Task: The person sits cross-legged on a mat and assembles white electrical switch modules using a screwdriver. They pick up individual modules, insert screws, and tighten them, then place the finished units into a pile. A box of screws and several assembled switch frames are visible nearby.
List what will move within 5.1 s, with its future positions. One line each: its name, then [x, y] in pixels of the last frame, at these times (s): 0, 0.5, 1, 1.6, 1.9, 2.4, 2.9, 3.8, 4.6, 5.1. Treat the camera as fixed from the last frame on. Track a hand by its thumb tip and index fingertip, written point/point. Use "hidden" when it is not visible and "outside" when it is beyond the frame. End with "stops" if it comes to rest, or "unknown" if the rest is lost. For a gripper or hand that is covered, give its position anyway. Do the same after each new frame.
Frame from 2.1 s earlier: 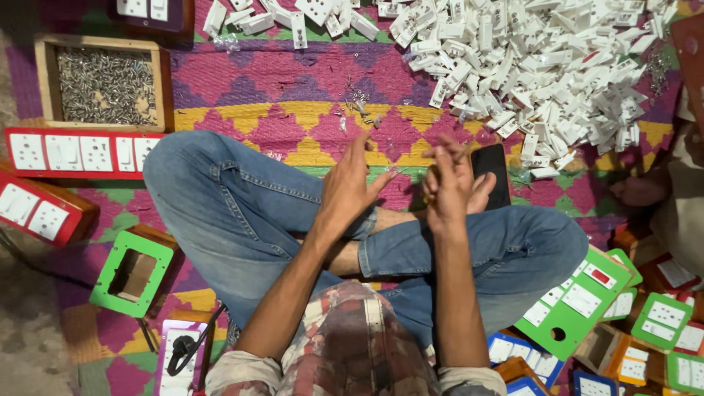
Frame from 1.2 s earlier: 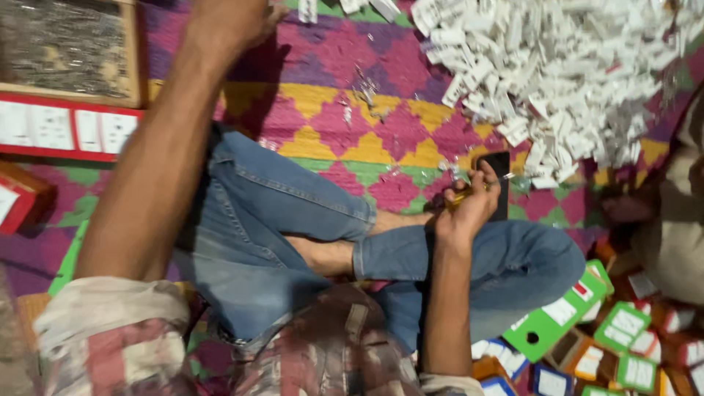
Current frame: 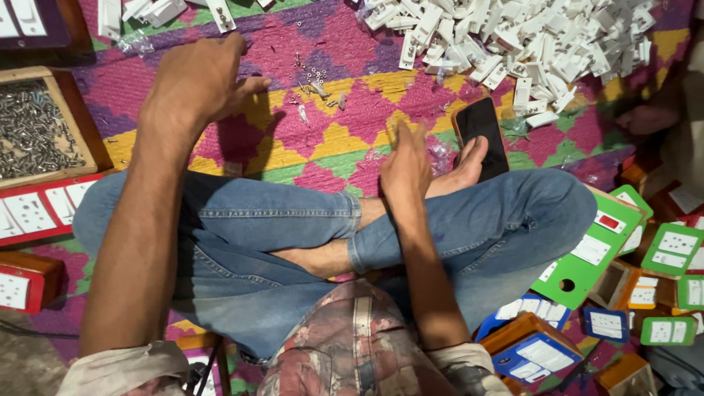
yellow-handled screwdriver: hidden hidden [430, 117] hidden hidden hidden hidden [422, 130] [416, 152] hidden
left hand: [266, 85]/[232, 56] [266, 86]/[235, 55] [269, 84]/[238, 49] [254, 86]/[227, 50] [215, 19]/outside [307, 111]/[331, 91] [309, 130]/[319, 118] [271, 82]/[276, 65] [276, 77]/[256, 50] [273, 79]/[250, 55]
right hand: [398, 151]/[405, 118] [407, 135]/[406, 98] [419, 110]/[426, 83] [383, 197]/[358, 168] [377, 196]/[350, 167] [373, 194]/[356, 177] [378, 177]/[359, 159] [417, 134]/[408, 120] [417, 158]/[413, 146] [402, 167]/[398, 164]

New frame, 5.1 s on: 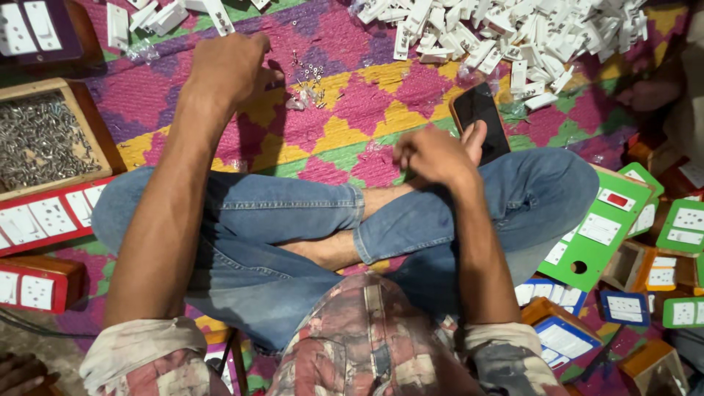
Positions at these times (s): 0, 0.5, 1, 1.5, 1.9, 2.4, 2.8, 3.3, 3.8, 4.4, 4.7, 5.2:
yellow-handled screwdriver: hidden hidden hidden hidden [377, 137] [384, 138] [390, 138] [380, 136] [364, 140] [366, 139] [367, 140] [360, 145]
white switch module: hidden hidden hidden hidden hidden outside [341, 118] [354, 119] [354, 125] [353, 130] stops
left hand: [278, 77]/[255, 55] [283, 79]/[256, 55] [185, 33]/[170, 26] outside outside [251, 5]/outside [342, 128]/[338, 103] [353, 130]/[348, 107] [347, 134]/[347, 121] [348, 135]/[348, 123] [347, 136]/[348, 124] [348, 143]/[346, 135]
right hand: [408, 154]/[403, 152] [413, 142]/[394, 109] [400, 163]/[385, 158] [400, 155]/[380, 143] [401, 150]/[377, 131] [396, 114]/[399, 106] [395, 151]/[388, 120] [389, 152]/[382, 128] [366, 150]/[367, 134] [366, 148]/[363, 151] [363, 150]/[373, 146] [369, 141]/[363, 150]

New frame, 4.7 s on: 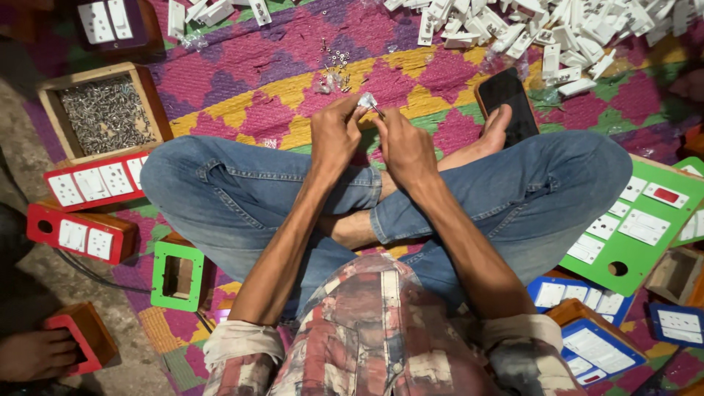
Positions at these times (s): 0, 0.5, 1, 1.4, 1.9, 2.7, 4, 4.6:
yellow-handled screwdriver: [381, 114] [374, 119] [377, 117] [376, 113] [378, 112] [379, 117] [378, 129] [368, 115]
white switch module: [366, 102] [367, 104] [370, 103] [367, 101] [367, 100] [367, 99] [362, 111] [325, 91]
clear plastic wrapper: hidden hidden hidden hidden hidden hidden [363, 97] [322, 80]
left hand: [360, 108]/[361, 96] [361, 116]/[359, 107] [361, 120]/[364, 102] [359, 114]/[360, 95] [360, 110]/[361, 93] [366, 96]/[361, 96] [359, 86]/[361, 120] [352, 88]/[352, 94]
right hand: [376, 123]/[386, 120] [382, 115]/[377, 124] [388, 113]/[377, 127] [374, 120]/[383, 118] [386, 107]/[381, 118] [390, 103]/[379, 126] [386, 106]/[374, 134] [373, 112]/[370, 122]

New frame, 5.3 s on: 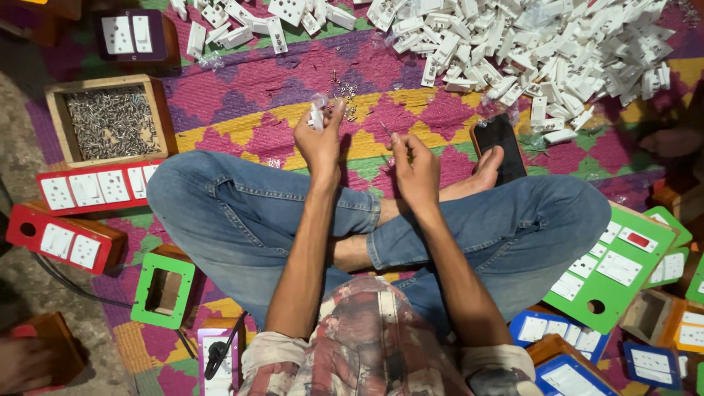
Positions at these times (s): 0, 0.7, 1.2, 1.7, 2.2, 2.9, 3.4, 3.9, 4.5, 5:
yellow-handled screwdriver: [393, 141] [428, 141] [415, 145] [433, 140] [391, 158] [405, 161] [432, 152] [438, 146] [438, 156] [434, 124]
white switch module: [317, 116] [401, 136] [381, 139] [397, 148] [350, 144] [337, 136] [389, 138] [418, 149] hidden hidden
clear plastic wrapper: [319, 102] [416, 132] [411, 135] [426, 130] [383, 152] [389, 156] [411, 161] [401, 157] [409, 157] [402, 159]
left hand: [341, 104]/[333, 107] [408, 150]/[392, 132] [392, 133]/[391, 137] [390, 129]/[408, 136] [331, 113]/[351, 137] [323, 111]/[336, 120] [394, 155]/[398, 124] [367, 140]/[364, 122] [275, 42]/[323, 23] [262, 67]/[264, 37]
right hand: [396, 138]/[392, 147] [407, 136]/[409, 137] [401, 138]/[395, 141] [420, 130]/[418, 135] [381, 156]/[381, 155] [391, 166]/[405, 163] [410, 145]/[418, 126] [426, 135]/[422, 144] [443, 121]/[433, 114] [421, 124]/[413, 119]

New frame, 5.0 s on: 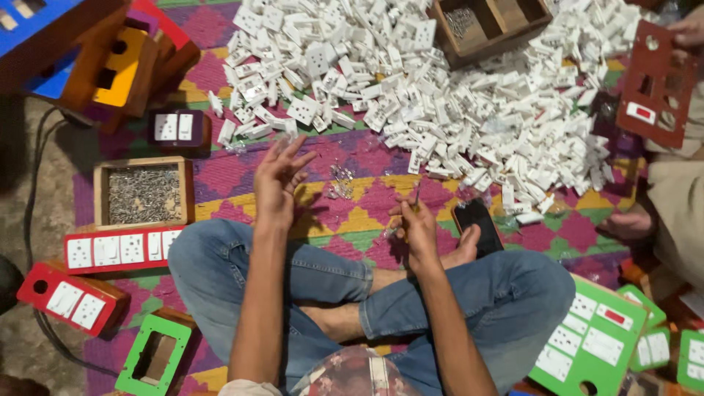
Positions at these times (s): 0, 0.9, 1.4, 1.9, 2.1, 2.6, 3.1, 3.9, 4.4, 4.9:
yellow-handled screwdriver: [416, 204] [408, 206] [398, 204] [396, 204] [398, 201] [390, 222] [391, 220] [352, 208] [352, 212] [354, 219]
white switch module: hidden hidden hidden hidden hidden [366, 216] [362, 207] [339, 203] [339, 205] [350, 212]
left hand: [282, 154]/[286, 134] [304, 125]/[309, 125] [343, 61]/[344, 42] [326, 47]/[333, 31] [324, 60]/[330, 48] [354, 212]/[355, 203] [359, 211]/[365, 198] [326, 190]/[345, 205] [328, 191]/[338, 214] [343, 202]/[346, 218]
right hand: [405, 203]/[398, 199] [397, 202]/[391, 198] [386, 204]/[380, 201] [384, 201]/[378, 199] [386, 200]/[380, 197] [368, 224]/[369, 209] [364, 221]/[373, 221] [358, 221]/[351, 202] [357, 223]/[352, 208] [359, 226]/[358, 217]

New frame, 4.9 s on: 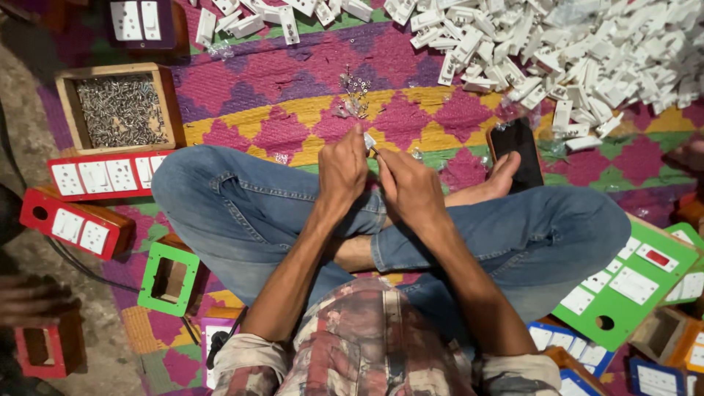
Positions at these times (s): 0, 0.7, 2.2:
yellow-handled screwdriver: [375, 154] [385, 160] [390, 162]
white switch module: [368, 142] [371, 150] [377, 156]
left hand: [360, 131]/[363, 147] [355, 125]/[368, 164] [364, 148]/[371, 167]
right hand: [381, 163]/[380, 151] [384, 159]/[380, 171] [377, 162]/[385, 152]

